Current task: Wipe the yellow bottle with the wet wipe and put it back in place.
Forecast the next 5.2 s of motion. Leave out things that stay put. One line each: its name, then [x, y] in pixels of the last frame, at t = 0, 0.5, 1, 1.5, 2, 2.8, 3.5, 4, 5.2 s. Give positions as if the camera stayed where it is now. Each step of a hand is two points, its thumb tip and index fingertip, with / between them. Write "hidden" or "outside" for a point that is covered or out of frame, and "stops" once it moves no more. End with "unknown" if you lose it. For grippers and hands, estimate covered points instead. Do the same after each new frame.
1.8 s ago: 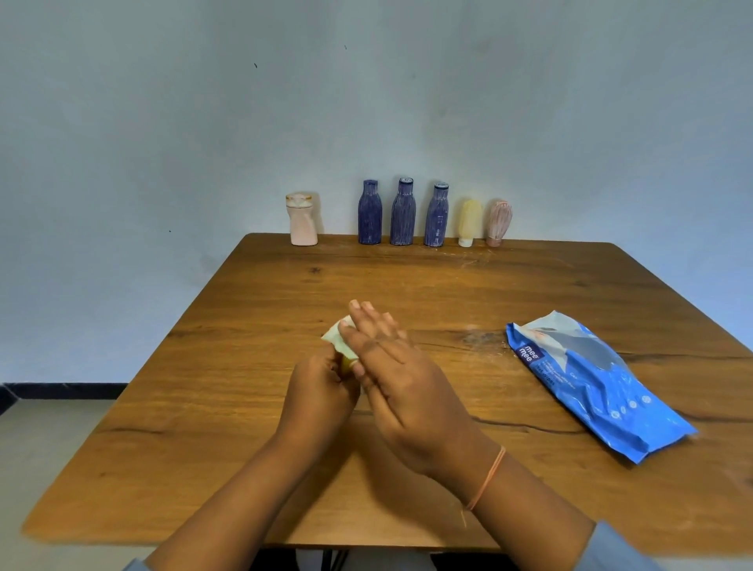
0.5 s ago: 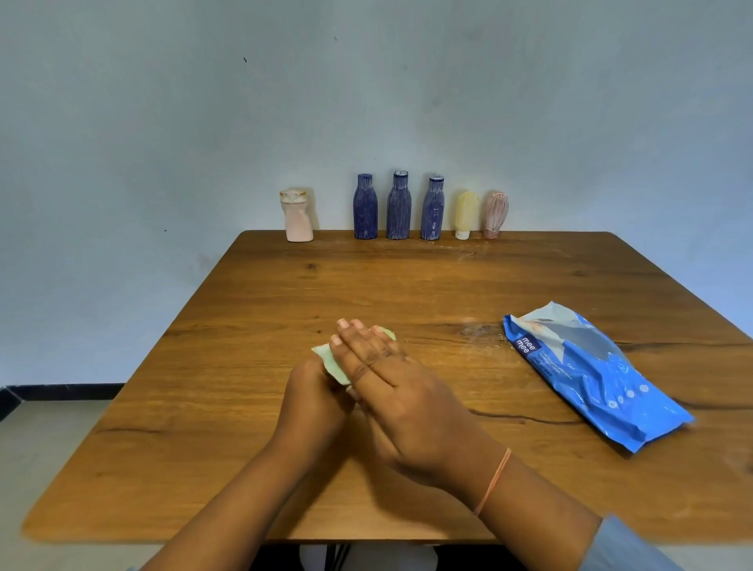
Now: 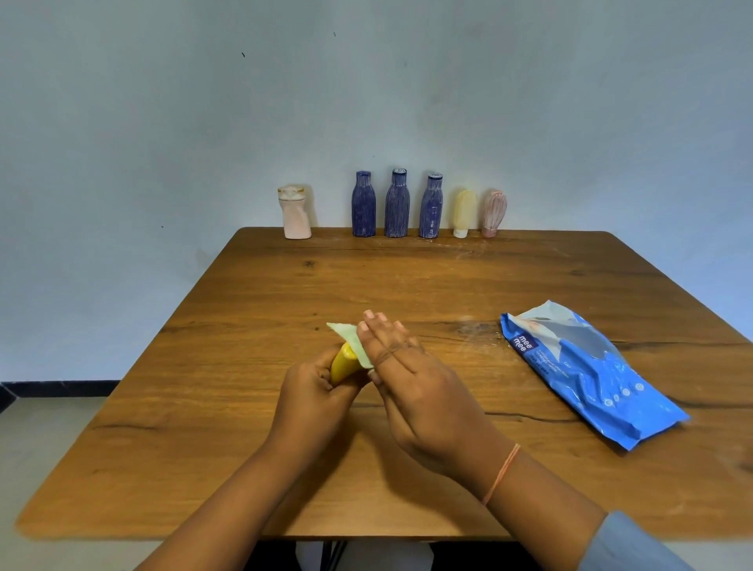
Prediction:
yellow bottle: [345, 363] [348, 361] [367, 365] [340, 337] [377, 350] [376, 347] [364, 348] [351, 346] [360, 340]
pale green wet wipe: [352, 339] [355, 339] [377, 317] [394, 361] [402, 322] [393, 314] [394, 318] [362, 319] [386, 322]
left hand: [367, 373]/[377, 362] [372, 372]/[378, 367] [367, 336]/[374, 312] [328, 302]/[337, 300] [397, 363]/[381, 357] [401, 362]/[392, 364] [388, 364]/[380, 361] [378, 359]/[371, 371] [382, 357]/[378, 353]
right hand: [375, 372]/[361, 319] [382, 370]/[366, 318] [377, 309]/[366, 279] [383, 343]/[367, 337] [410, 314]/[393, 336] [407, 325]/[393, 283] [393, 287]/[385, 292] [385, 349]/[363, 285] [405, 342]/[385, 292]

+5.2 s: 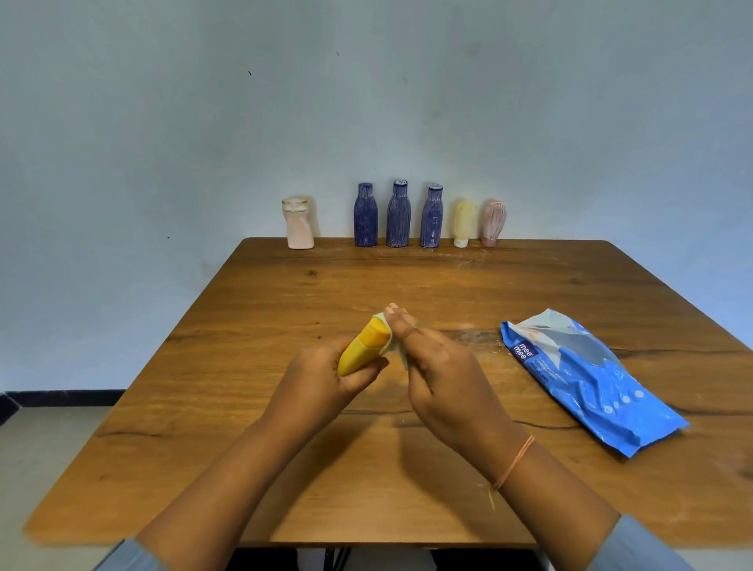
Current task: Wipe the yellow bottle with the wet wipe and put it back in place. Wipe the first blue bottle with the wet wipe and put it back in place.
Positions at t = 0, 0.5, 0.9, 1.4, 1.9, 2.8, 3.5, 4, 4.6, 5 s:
yellow bottle: [362, 347] [359, 377] [351, 414] [377, 365] [330, 337] [333, 207] [335, 205] [334, 206] [331, 213] [331, 213]
pale green wet wipe: [387, 330] [424, 335] [415, 339] [403, 343] [403, 332] [408, 293] stops
left hand: [384, 364]/[379, 360] [395, 362]/[390, 365] [380, 394]/[390, 381] [384, 377]/[378, 360] [337, 306]/[341, 311] [332, 213]/[323, 187] [333, 207]/[326, 185] [329, 210]/[323, 183] [360, 184]/[367, 162] [363, 192]/[372, 179]
right hand: [406, 350]/[386, 300] [435, 330]/[424, 299] [382, 370]/[353, 328] [405, 335]/[385, 343] [414, 324]/[395, 322] [414, 283]/[403, 280] [410, 291]/[400, 291] [410, 290]/[399, 289] [411, 287]/[404, 281] [413, 287]/[409, 277]

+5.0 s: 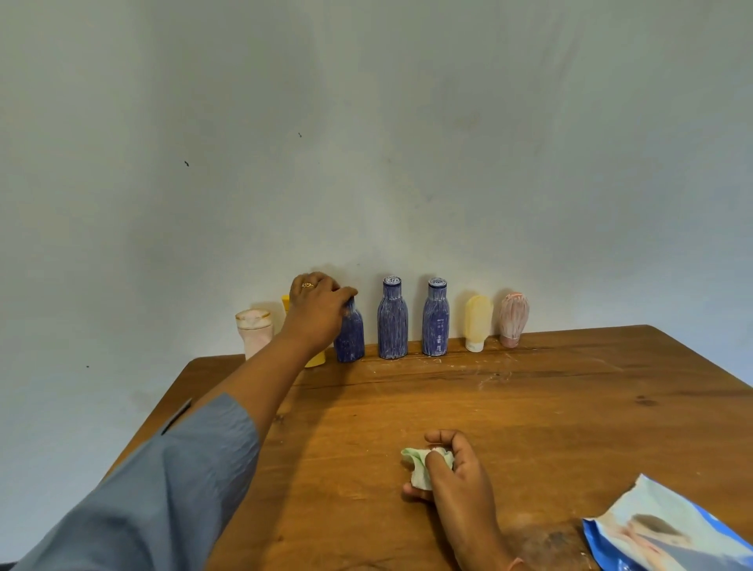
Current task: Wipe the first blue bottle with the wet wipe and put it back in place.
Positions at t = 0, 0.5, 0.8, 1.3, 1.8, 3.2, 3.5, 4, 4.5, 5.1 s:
pale green wet wipe: [424, 465] [471, 531] outside outside outside outside outside outside outside outside
dark blue bottle: [349, 328] [353, 485] outside outside outside outside outside outside outside outside
left hand: [344, 299]/[354, 280] [308, 489]/[301, 457] outside outside outside outside outside outside outside outside
right hand: [429, 451]/[422, 437] [487, 559]/[480, 512] outside outside outside outside outside outside outside outside

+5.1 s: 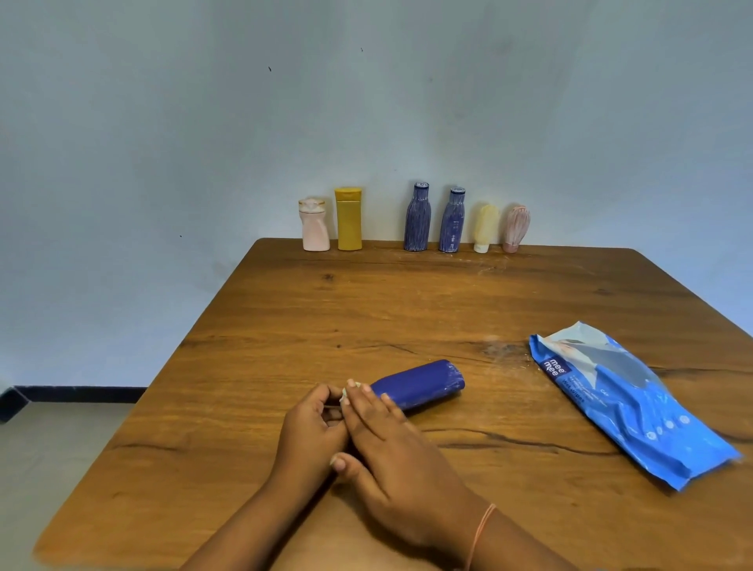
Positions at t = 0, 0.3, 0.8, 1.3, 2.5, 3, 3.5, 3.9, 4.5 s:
pale green wet wipe: [346, 394] [404, 371] [416, 368] [377, 389] [364, 392] [408, 374] [350, 404] [433, 361] [401, 368]
left hand: [353, 412]/[358, 405] [372, 415]/[359, 395] [372, 419]/[359, 397] [369, 420]/[359, 397] [364, 416]/[360, 400] [375, 423]/[368, 392] [362, 413]/[367, 398] [372, 412]/[367, 393] [374, 415]/[368, 385]
right hand: [333, 453]/[335, 385] [405, 410]/[396, 356] [410, 409]/[409, 353] [365, 455]/[374, 379] [351, 452]/[363, 376] [397, 412]/[406, 352] [338, 461]/[355, 392] [419, 392]/[435, 336] [385, 406]/[398, 343]

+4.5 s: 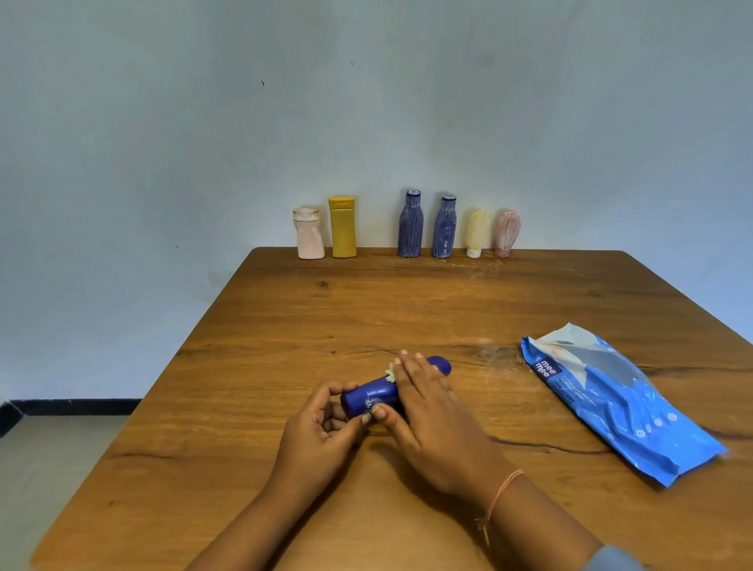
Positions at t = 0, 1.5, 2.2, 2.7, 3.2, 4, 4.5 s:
pale green wet wipe: [392, 372] [414, 359] [421, 353] [359, 391] [417, 361] [408, 372] [411, 377]
left hand: [367, 419]/[361, 389] [367, 419]/[362, 385] [369, 422]/[364, 391] [367, 419]/[369, 396] [365, 413]/[360, 384] [368, 412]/[365, 391] [368, 421]/[369, 408]
right hand: [377, 409]/[389, 348] [397, 397]/[419, 337] [412, 393]/[426, 332] [347, 451]/[359, 372] [398, 404]/[420, 344] [388, 421]/[410, 352] [406, 423]/[412, 357]

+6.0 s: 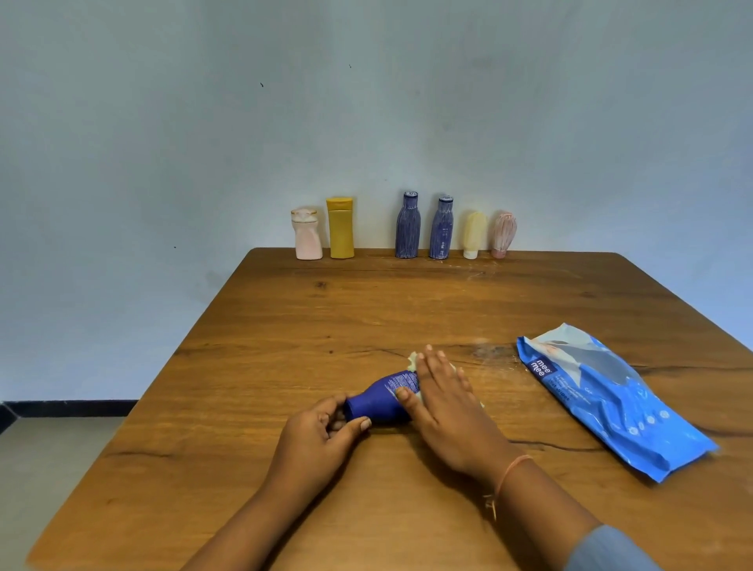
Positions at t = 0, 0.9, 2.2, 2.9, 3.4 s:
pale green wet wipe: [415, 363] [391, 399] [441, 372] [420, 370] [391, 390]
dark blue bottle: [393, 397] [407, 385] [391, 396] [388, 392] [403, 383]
right hand: [398, 390]/[413, 345] [339, 458]/[350, 377] [392, 388]/[408, 341] [395, 403]/[408, 349] [349, 443]/[358, 374]

